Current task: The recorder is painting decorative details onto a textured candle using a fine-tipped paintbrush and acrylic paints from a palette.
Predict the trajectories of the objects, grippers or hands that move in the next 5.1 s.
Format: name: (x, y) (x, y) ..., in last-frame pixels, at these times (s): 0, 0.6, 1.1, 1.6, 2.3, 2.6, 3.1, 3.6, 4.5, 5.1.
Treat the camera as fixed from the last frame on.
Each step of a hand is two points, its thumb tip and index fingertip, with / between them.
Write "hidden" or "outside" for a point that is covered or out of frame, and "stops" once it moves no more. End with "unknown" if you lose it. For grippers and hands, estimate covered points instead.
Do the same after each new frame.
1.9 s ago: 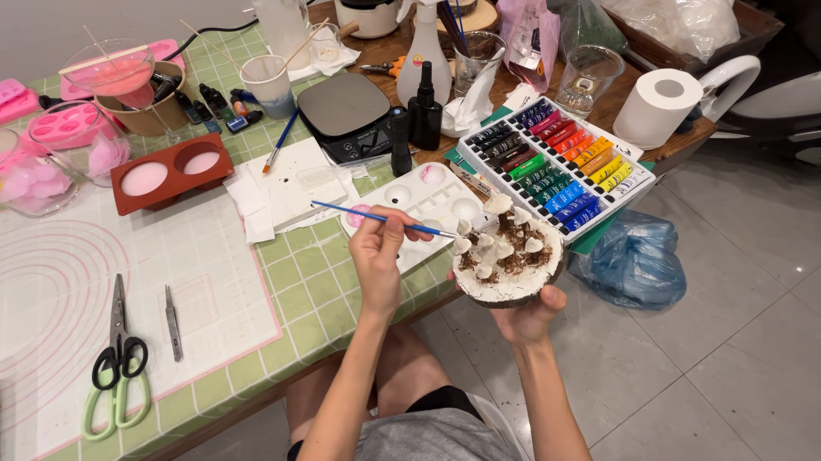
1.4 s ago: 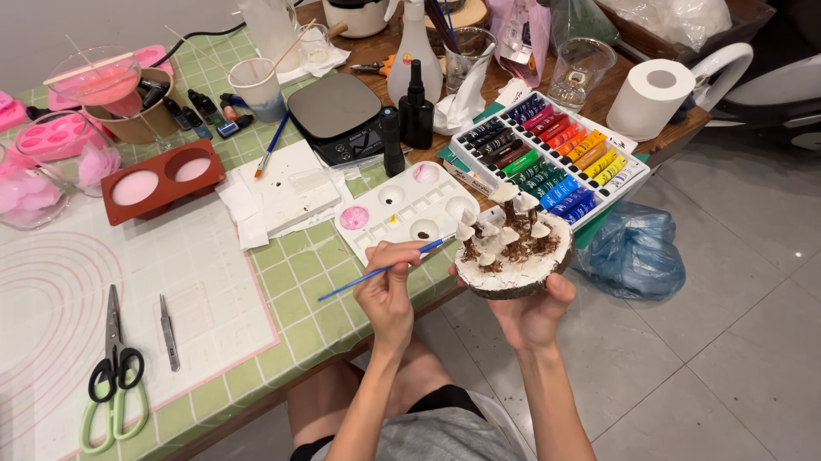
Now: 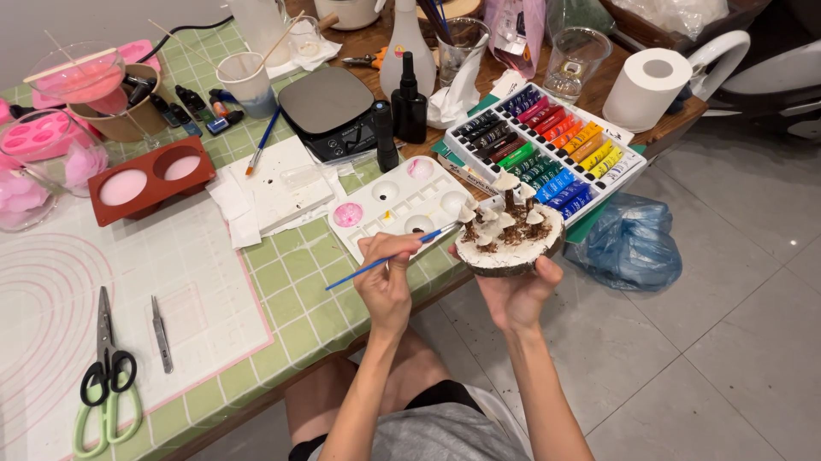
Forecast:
blue fine-tipped paintbrush: (389, 257) (400, 242) (395, 236) (394, 238) (380, 230) (378, 227) (365, 221) (386, 224) (386, 204) (395, 204)
round white and brown mushroom candle: (508, 233) (510, 233) (504, 235) (507, 237) (501, 247) (501, 249) (506, 245) (497, 250) (475, 292) (475, 293)
left hand: (410, 244)/(417, 246) (412, 233)/(421, 233) (407, 229)/(416, 228) (401, 233)/(411, 232) (401, 224)/(411, 228) (394, 223)/(406, 228) (374, 217)/(385, 221) (398, 223)/(401, 228) (417, 212)/(421, 220) (424, 212)/(426, 218)
right hand: (546, 257)/(506, 206) (545, 260)/(508, 203) (537, 265)/(502, 210) (538, 271)/(504, 213) (533, 281)/(497, 213) (534, 283)/(498, 215) (536, 278)/(508, 218) (495, 291)/(497, 235) (447, 342)/(502, 239) (447, 348)/(503, 236)

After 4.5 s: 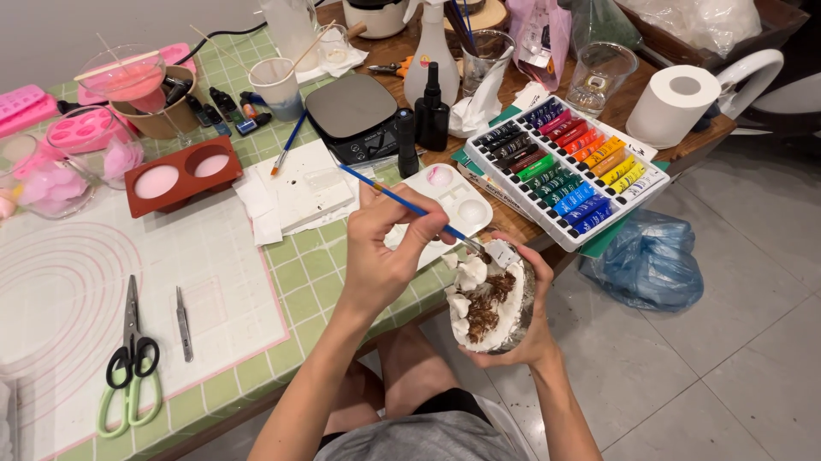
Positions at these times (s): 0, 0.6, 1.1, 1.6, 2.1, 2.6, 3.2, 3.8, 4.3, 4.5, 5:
blue fine-tipped paintbrush: (410, 206) (419, 207) (427, 207) (426, 199) (428, 184) (438, 195) (450, 202) (473, 205) (473, 210) (474, 212) (495, 224)
round white and brown mushroom candle: (491, 298) (491, 299) (490, 296) (484, 297) (470, 287) stops
left hand: (441, 216)/(443, 224) (446, 216)/(448, 222) (450, 215)/(452, 220) (448, 208)/(446, 217) (446, 196)/(442, 206) (454, 206)/(449, 211) (456, 216)/(458, 216) (472, 226)/(461, 226) (465, 226)/(468, 227) (471, 231)/(463, 228) (486, 236)/(483, 227)
right hand: (461, 346)/(520, 247) (461, 352)/(521, 244) (461, 343)/(518, 242) (457, 344)/(510, 244) (450, 333)/(493, 238) stops

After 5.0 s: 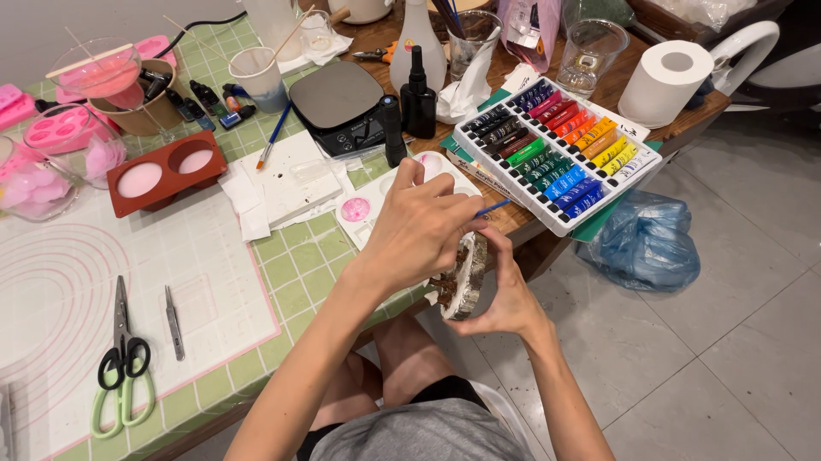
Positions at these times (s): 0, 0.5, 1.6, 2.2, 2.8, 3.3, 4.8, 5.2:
blue fine-tipped paintbrush: (485, 211) (472, 203) (453, 192) (309, 174) (416, 250) (433, 253) (425, 258) (421, 255)
round white and brown mushroom candle: (460, 275) (464, 275) (472, 269) (504, 230) (495, 218) (497, 220) (493, 213) (491, 210)
left hand: (477, 224)/(473, 215) (470, 220)/(466, 220) (461, 208)/(463, 210) (329, 165)/(345, 169) (432, 236)/(438, 238) (434, 248)/(453, 239) (432, 252)/(443, 253) (430, 246)/(448, 242)
right hand: (451, 320)/(481, 225) (451, 321)/(486, 226) (452, 317)/(493, 222) (556, 232)/(475, 207) (503, 208)/(454, 198) (506, 212)/(457, 200) (521, 208)/(464, 198) (532, 208)/(461, 196)

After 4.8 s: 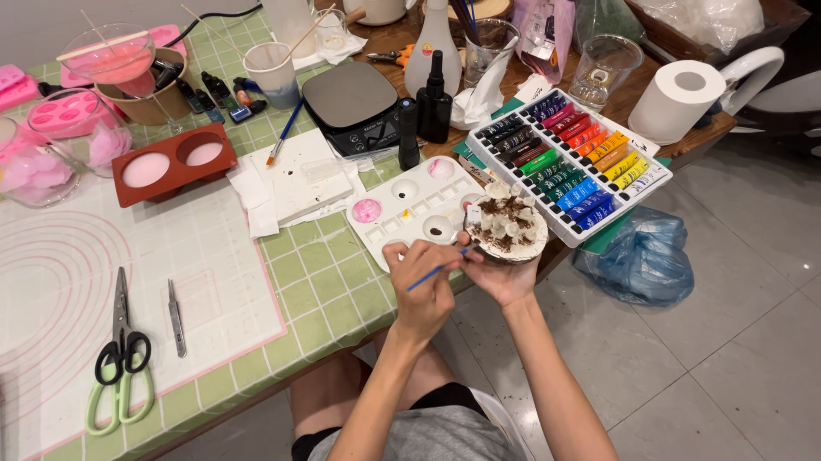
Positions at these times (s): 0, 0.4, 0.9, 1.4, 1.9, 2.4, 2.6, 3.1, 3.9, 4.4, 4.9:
blue fine-tipped paintbrush: (440, 269) (437, 266) (443, 275) (447, 277) (422, 261) (384, 241) (406, 237) (417, 236) (457, 288) (476, 286) (482, 285)
left hand: (447, 263)/(459, 265) (445, 257)/(465, 255) (449, 257)/(461, 256) (449, 264)/(459, 261) (440, 248)/(443, 256) (391, 234)/(395, 238) (420, 233)/(422, 238) (427, 234)/(427, 237) (467, 272)/(471, 267) (486, 274)/(485, 264) (493, 270)/(489, 262)
right hand: (534, 221)/(476, 209) (545, 222)/(474, 206) (547, 227)/(483, 208) (550, 230)/(481, 207) (557, 231)/(488, 205) (559, 247)/(498, 208) (558, 250)/(500, 208) (556, 248)/(499, 206) (553, 253)/(510, 214) (554, 253)/(498, 214) (555, 251)/(493, 213)

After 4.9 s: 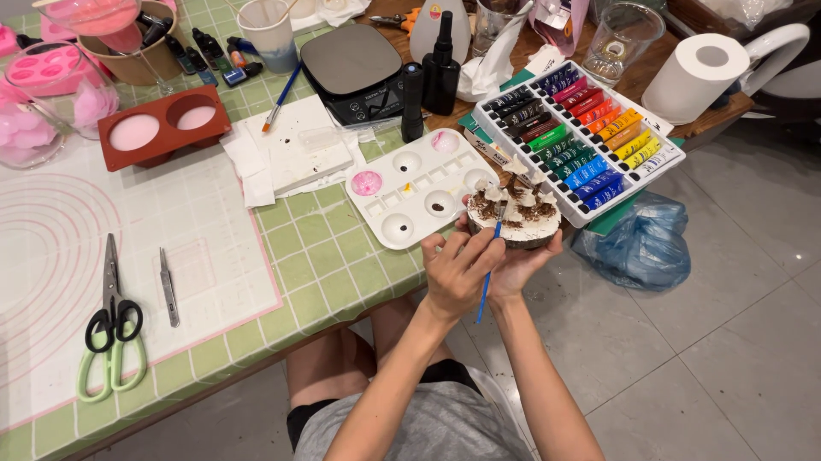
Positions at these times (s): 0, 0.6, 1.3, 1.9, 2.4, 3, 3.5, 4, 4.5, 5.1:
blue fine-tipped paintbrush: (490, 265) (489, 262) (462, 249) (463, 241) (477, 260) (468, 249) (457, 245) (449, 240) (467, 263) (356, 240)
round white and brown mushroom candle: (514, 214) (515, 215) (518, 220) (516, 219) (513, 218) (514, 219) (511, 221) (512, 219) (510, 220) (531, 216)
left hand: (502, 250)/(498, 242) (502, 247)/(499, 241) (472, 248)/(484, 241) (475, 237)/(484, 238) (475, 252)/(487, 244) (483, 238)/(485, 242) (475, 230)/(475, 238) (468, 230)/(472, 237) (479, 243)/(481, 246) (384, 228)/(400, 227)
right hand: (565, 233)/(503, 192) (563, 235)/(527, 196) (566, 241)/(523, 194) (561, 241)/(524, 194) (560, 239)/(525, 197) (559, 241)/(522, 197) (554, 244)/(517, 195) (555, 243)/(513, 196) (554, 245)/(518, 200) (563, 252)/(523, 190)

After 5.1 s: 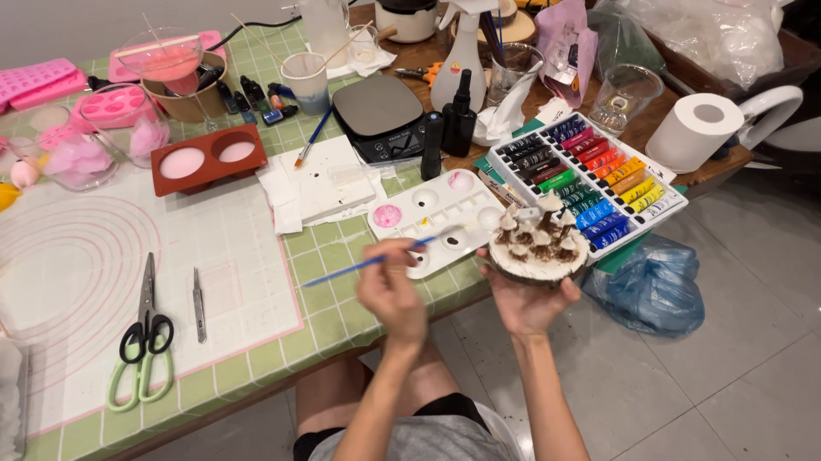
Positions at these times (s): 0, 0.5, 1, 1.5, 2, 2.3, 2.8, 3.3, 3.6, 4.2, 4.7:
blue fine-tipped paintbrush: (378, 259) (363, 259) (432, 247) (427, 247) (427, 245) (433, 246) (435, 252) (473, 225) (482, 245) (481, 254) (480, 246)
round white and brown mushroom candle: (539, 246) (529, 257) (543, 253) (541, 258) (535, 261) (526, 261) (525, 255) stops
left hand: (404, 248)/(419, 249) (365, 251)/(377, 252) (442, 244)/(442, 249) (439, 242)/(441, 248) (439, 241)/(441, 246) (444, 243)/(444, 247) (453, 242)/(459, 245) (488, 225)/(491, 231) (497, 237)/(498, 241) stops
right hand: (569, 279)/(532, 222) (596, 259)/(529, 222) (592, 262)/(554, 217) (584, 275)/(541, 219) (580, 278)/(531, 222) (568, 274)/(521, 222) (574, 259)/(524, 223) (573, 260)/(530, 229) stops

